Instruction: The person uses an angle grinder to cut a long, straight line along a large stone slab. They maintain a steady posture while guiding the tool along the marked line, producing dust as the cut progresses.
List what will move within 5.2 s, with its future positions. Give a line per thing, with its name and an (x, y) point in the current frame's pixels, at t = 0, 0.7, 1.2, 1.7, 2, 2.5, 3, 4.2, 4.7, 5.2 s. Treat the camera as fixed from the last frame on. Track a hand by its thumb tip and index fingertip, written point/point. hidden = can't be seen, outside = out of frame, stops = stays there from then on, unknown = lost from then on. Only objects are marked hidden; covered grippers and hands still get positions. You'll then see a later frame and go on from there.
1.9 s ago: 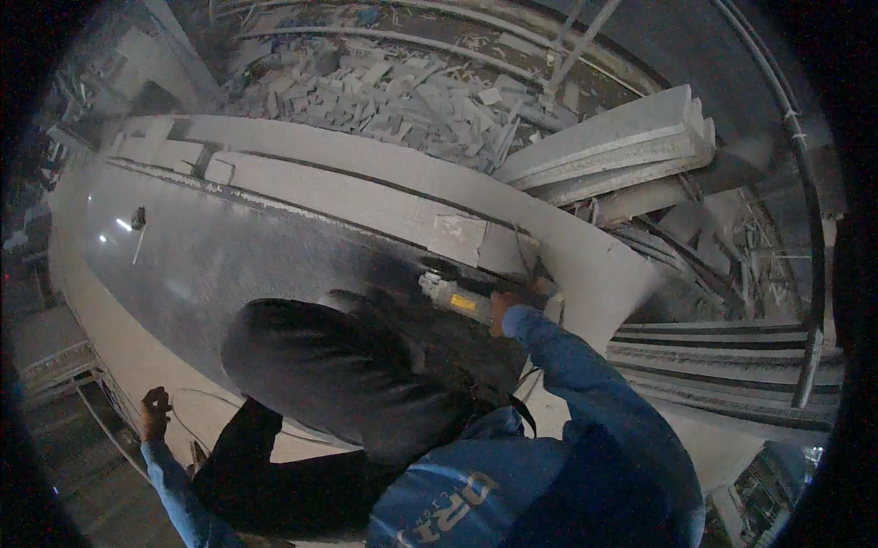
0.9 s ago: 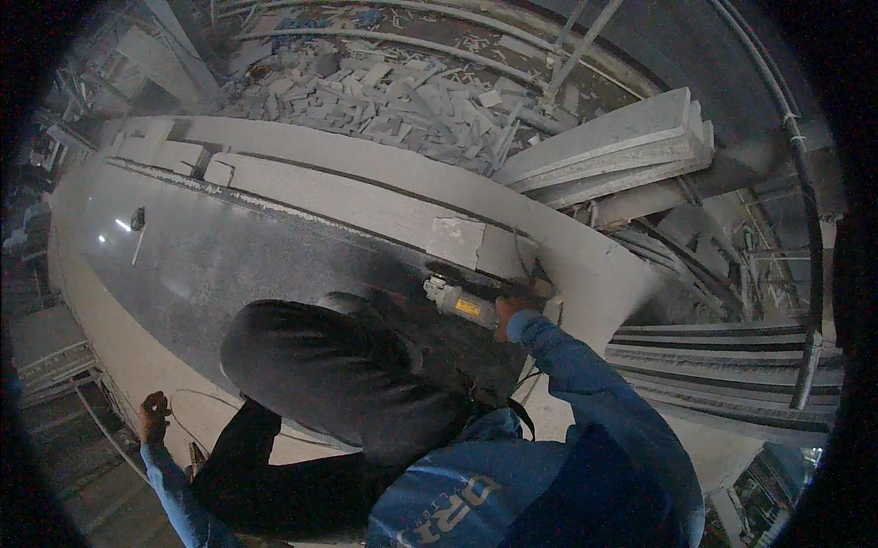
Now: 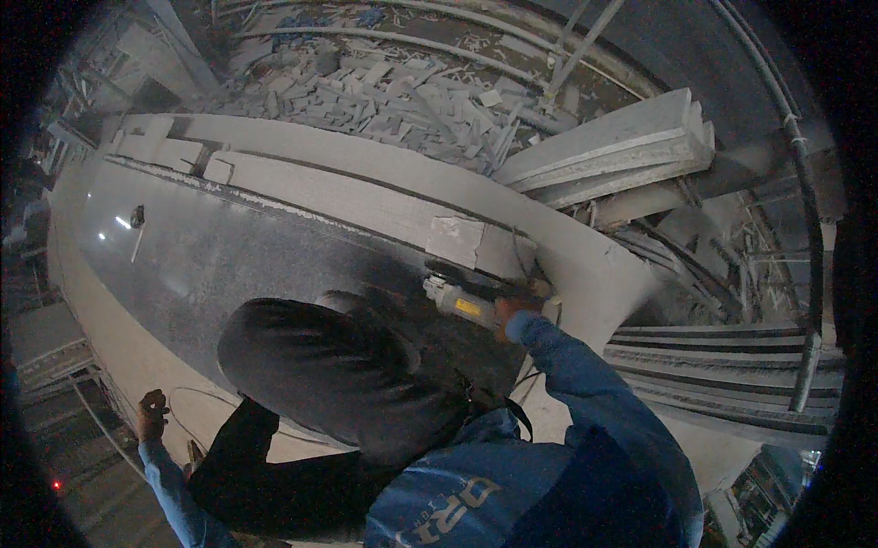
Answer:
grey angle grinder with yellow label: (461, 301) (467, 304) (437, 293) (467, 304) (445, 295) (472, 305) (446, 297) (444, 296) (465, 304) (450, 297)
right hand: (496, 331)/(503, 307) (503, 334)/(504, 305) (477, 329)/(478, 300) (505, 335)/(509, 311) (482, 327)/(486, 299) (509, 338)/(510, 306) (482, 329)/(486, 302) (480, 331)/(483, 305) (499, 323)/(505, 308) (487, 332)/(492, 303)

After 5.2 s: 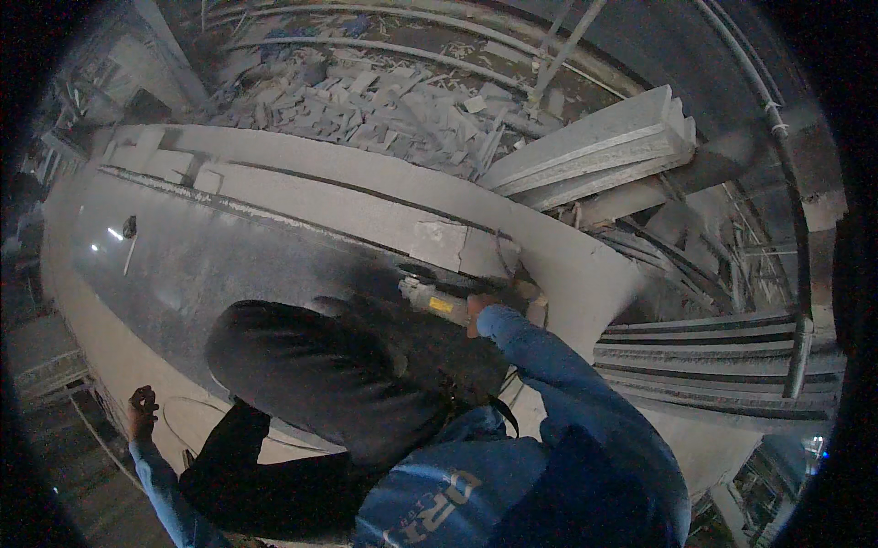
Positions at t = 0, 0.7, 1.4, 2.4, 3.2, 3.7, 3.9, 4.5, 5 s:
grey angle grinder with yellow label: (435, 300) (433, 299) (442, 305) (435, 299) (435, 301) (467, 312) (460, 309) (460, 310) (450, 307)
right hand: (473, 334)/(477, 305) (471, 331)/(476, 306) (481, 339)/(485, 316) (476, 332)/(477, 307) (474, 336)/(477, 309) (501, 342)/(508, 318) (493, 330)/(502, 312) (500, 340)/(502, 313) (485, 321)/(495, 313)

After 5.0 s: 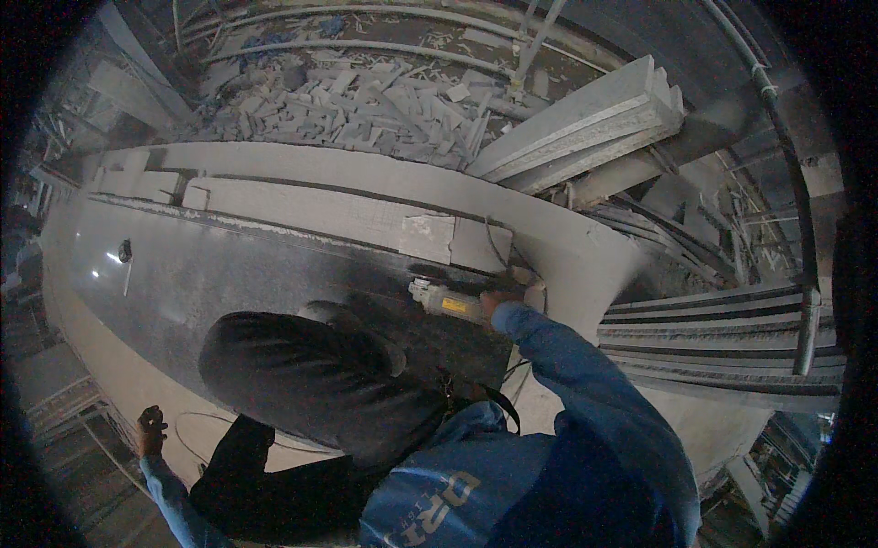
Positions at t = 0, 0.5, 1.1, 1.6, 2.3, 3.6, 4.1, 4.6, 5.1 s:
grey angle grinder with yellow label: (446, 300) (460, 300) (442, 297) (468, 304) (469, 304) (464, 304) (451, 297) (465, 303) (455, 302)
right hand: (482, 312)/(492, 303) (491, 314)/(499, 297) (480, 321)/(486, 301) (505, 308)/(508, 305) (502, 324)/(509, 301) (502, 325)/(510, 309) (488, 324)/(493, 301) (500, 328)/(507, 307) (492, 323)/(497, 305)

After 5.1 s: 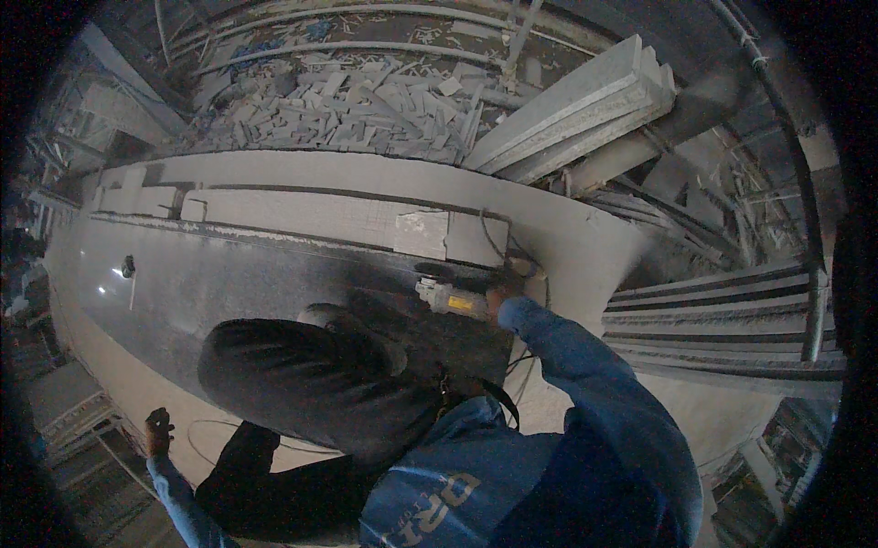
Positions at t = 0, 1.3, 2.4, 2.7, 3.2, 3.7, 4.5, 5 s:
grey angle grinder with yellow label: (453, 299) (447, 298) (461, 306) (465, 303) (456, 298) (462, 301) (470, 302) (461, 303)
left hand: (164, 412)/(164, 410) (162, 417)/(163, 413) (152, 419)/(151, 414) (152, 412)/(149, 408) (175, 410)/(175, 410) (181, 419)/(177, 414) (174, 412)/(175, 405) (173, 419)/(173, 412)
right hand: (491, 317)/(495, 299) (490, 320)/(492, 302) (500, 320)/(502, 302) (501, 320)/(504, 301) (498, 321)/(500, 299) (494, 310)/(504, 303) (508, 321)/(513, 302) (507, 328)/(508, 302)

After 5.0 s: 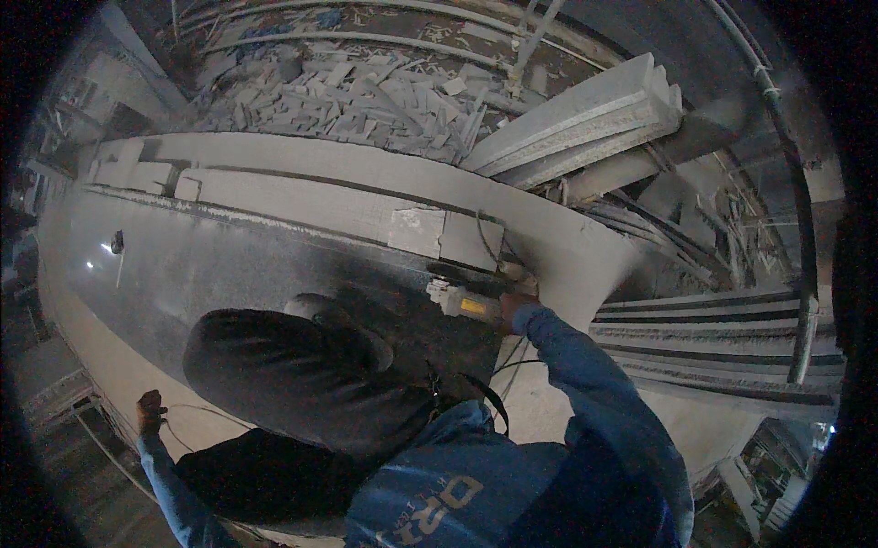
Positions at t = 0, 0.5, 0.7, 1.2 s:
grey angle grinder with yellow label: (464, 301) (467, 300) (459, 294) (489, 306)
right hand: (507, 330)/(511, 305) (507, 323)/(513, 303) (495, 314)/(503, 298) (518, 341)/(522, 308)

